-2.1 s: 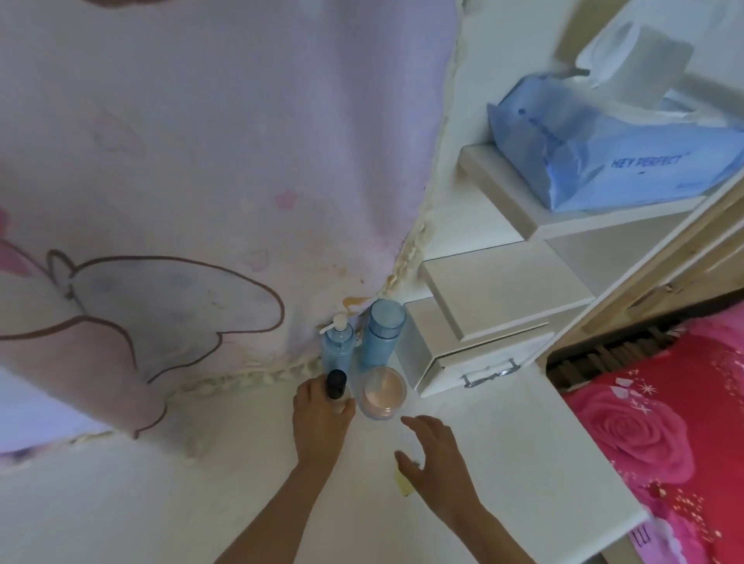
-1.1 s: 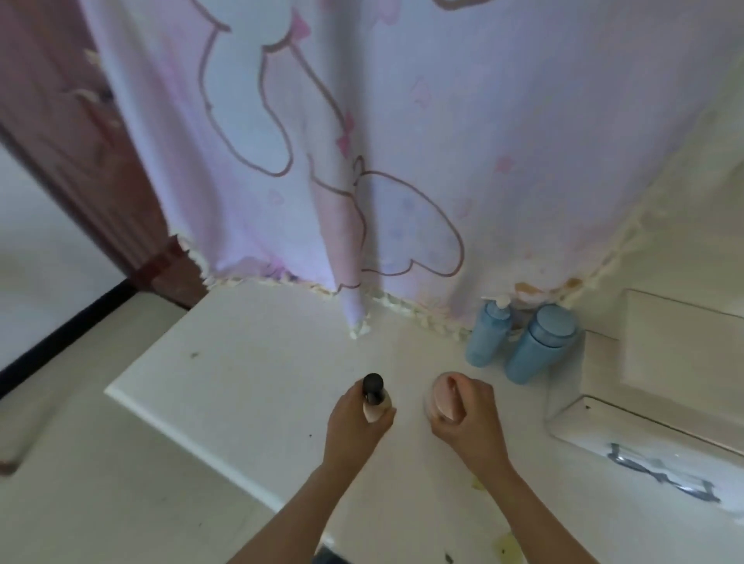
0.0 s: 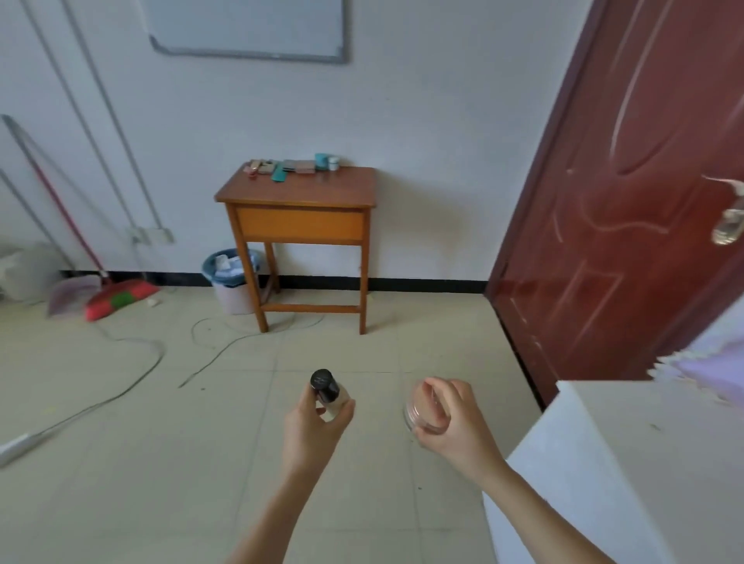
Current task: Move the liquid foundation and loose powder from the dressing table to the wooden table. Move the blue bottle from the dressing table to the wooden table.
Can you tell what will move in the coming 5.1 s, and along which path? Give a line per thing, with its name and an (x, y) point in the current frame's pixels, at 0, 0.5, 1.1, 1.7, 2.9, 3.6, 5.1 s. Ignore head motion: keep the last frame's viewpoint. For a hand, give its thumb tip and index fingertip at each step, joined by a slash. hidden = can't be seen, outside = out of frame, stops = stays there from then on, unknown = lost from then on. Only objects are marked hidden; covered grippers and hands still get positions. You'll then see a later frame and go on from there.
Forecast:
foundation bottle with black cap: (329, 392) (257, 297) (246, 229) (272, 180) (344, 158) (344, 155) hidden
round loose powder jar: (427, 408) (344, 300) (308, 231) (317, 197) (360, 165) (357, 162) hidden
left hand: (352, 403)/(338, 390) (276, 303)/(263, 292) (262, 234)/(253, 225) (282, 187)/(274, 179) (349, 161)/(345, 158) (348, 158)/(341, 151) (379, 200)/(390, 195)
right hand: (415, 430)/(422, 381) (333, 314)/(338, 284) (301, 242)/(303, 219) (310, 203)/(314, 190) (355, 169)/(360, 159) (353, 167)/(359, 159) (378, 236)/(400, 235)

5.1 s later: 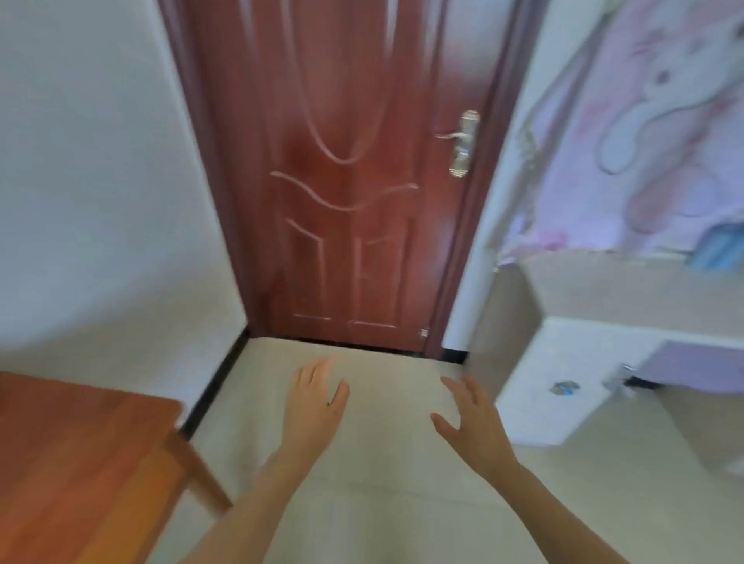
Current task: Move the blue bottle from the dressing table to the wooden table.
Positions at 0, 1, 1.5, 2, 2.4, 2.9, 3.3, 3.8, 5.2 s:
blue pump bottle: (709, 248) (709, 248) (709, 248) (709, 248) (709, 248) (709, 248) (716, 250) (707, 258) outside
blue bottle with round cap: (732, 247) (732, 247) (732, 247) (732, 247) (732, 247) (732, 247) (732, 247) (741, 249) outside
left hand: (339, 376)/(327, 352) (690, 301)/(687, 287) (708, 294)/(704, 283) outside outside/(741, 264) outside/(725, 239) (737, 252)/(718, 241) (727, 257)/(718, 241) outside
right hand: (431, 411)/(443, 374) outside outside outside outside outside outside outside outside

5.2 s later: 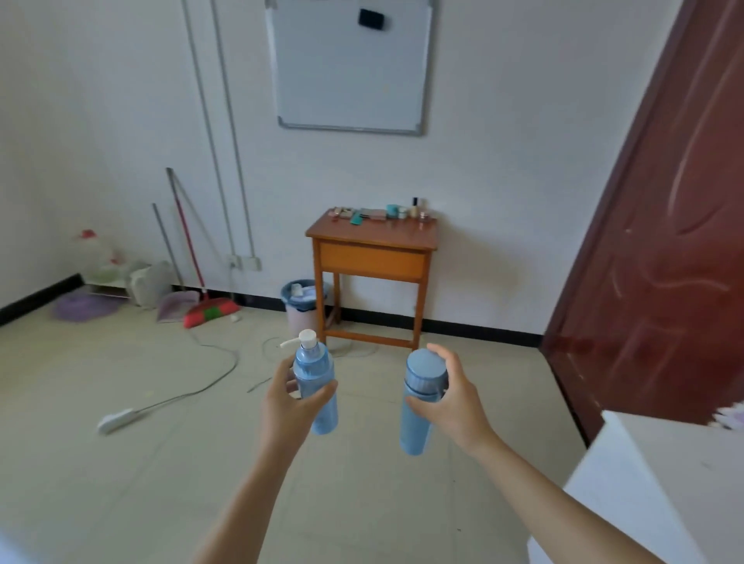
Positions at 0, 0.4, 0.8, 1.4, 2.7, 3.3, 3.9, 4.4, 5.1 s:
blue pump bottle: (316, 383) (251, 362) (272, 286) (297, 241) (382, 206) (393, 195) (395, 196) (395, 197) hidden
blue bottle with round cap: (421, 399) (334, 354) (327, 282) (333, 241) (411, 206) (408, 196) (408, 197) (407, 196) hidden
left hand: (332, 384)/(312, 357) (264, 361)/(245, 340) (283, 288)/(268, 273) (304, 245)/(296, 234) (387, 211)/(382, 205) (398, 204)/(394, 196) (399, 205)/(396, 199) (416, 215)/(415, 211) (476, 251)/(487, 253)
right hand: (401, 399)/(424, 349) (317, 355)/(330, 312) (316, 284)/(324, 253) (325, 244)/(332, 222) (406, 210)/(417, 196) (404, 199)/(413, 192) (407, 203)/(416, 192) (430, 214)/(439, 212) (444, 258)/(455, 263)

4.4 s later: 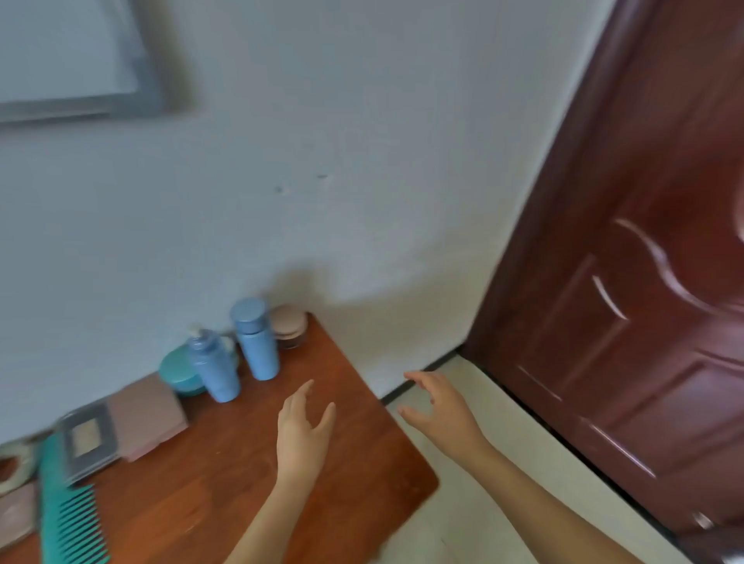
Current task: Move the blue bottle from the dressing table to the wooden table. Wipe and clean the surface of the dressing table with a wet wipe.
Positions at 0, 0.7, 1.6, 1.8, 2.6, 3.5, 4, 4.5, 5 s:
left hand: (331, 403)/(310, 375) outside unknown
right hand: (393, 401)/(400, 366) outside unknown

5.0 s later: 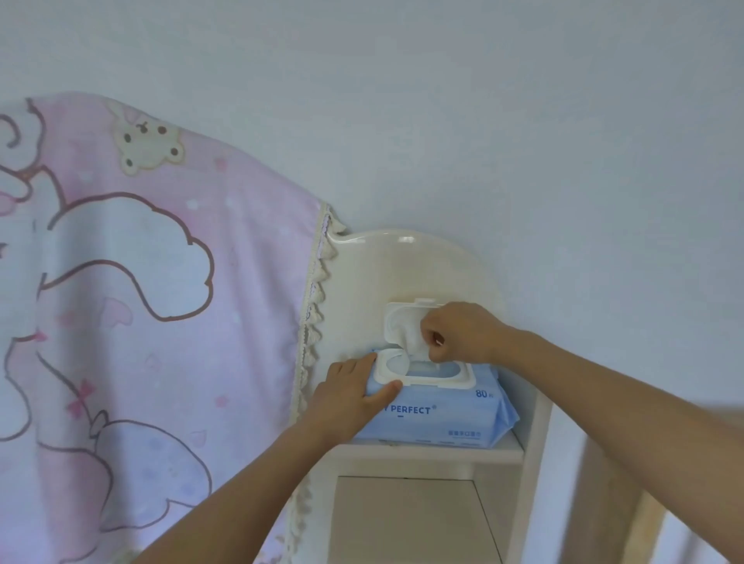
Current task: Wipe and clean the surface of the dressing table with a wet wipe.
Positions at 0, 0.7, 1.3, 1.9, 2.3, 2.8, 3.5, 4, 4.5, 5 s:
white wet wipe: (413, 337) (448, 293) (490, 413) outside outside outside outside outside outside outside
left hand: (395, 378)/(381, 349) (396, 378)/(376, 345) (478, 431)/(457, 372) outside outside outside outside outside outside outside
right hand: (432, 350)/(436, 347) (483, 190)/(482, 195) (517, 272)/(510, 279) outside outside outside outside outside outside outside

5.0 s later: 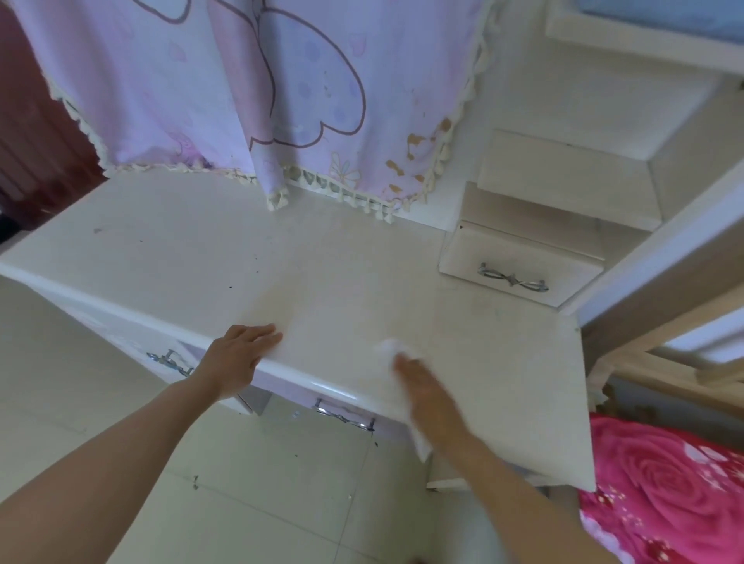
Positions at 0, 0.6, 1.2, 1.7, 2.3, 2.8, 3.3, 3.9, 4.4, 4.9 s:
white wet wipe: (396, 363) (438, 307) (567, 356) (435, 282) (291, 259) (285, 248) (172, 314) (185, 269) (207, 201) (30, 271)
left hand: (256, 348)/(279, 322) (291, 344)/(277, 331) (297, 345)/(273, 344) (288, 338)/(281, 335) (154, 331)/(147, 311) (98, 321)/(112, 300) (104, 317)/(111, 291) (88, 360)/(52, 336) (30, 321)/outside outside
right hand: (419, 385)/(404, 348) (448, 340)/(439, 303) (576, 408)/(558, 365) (436, 308)/(429, 274) (311, 287)/(292, 254) (297, 265)/(280, 241) (197, 334)/(164, 296) (176, 319)/(200, 285) (180, 226)/(217, 204) (31, 312)/(45, 273)

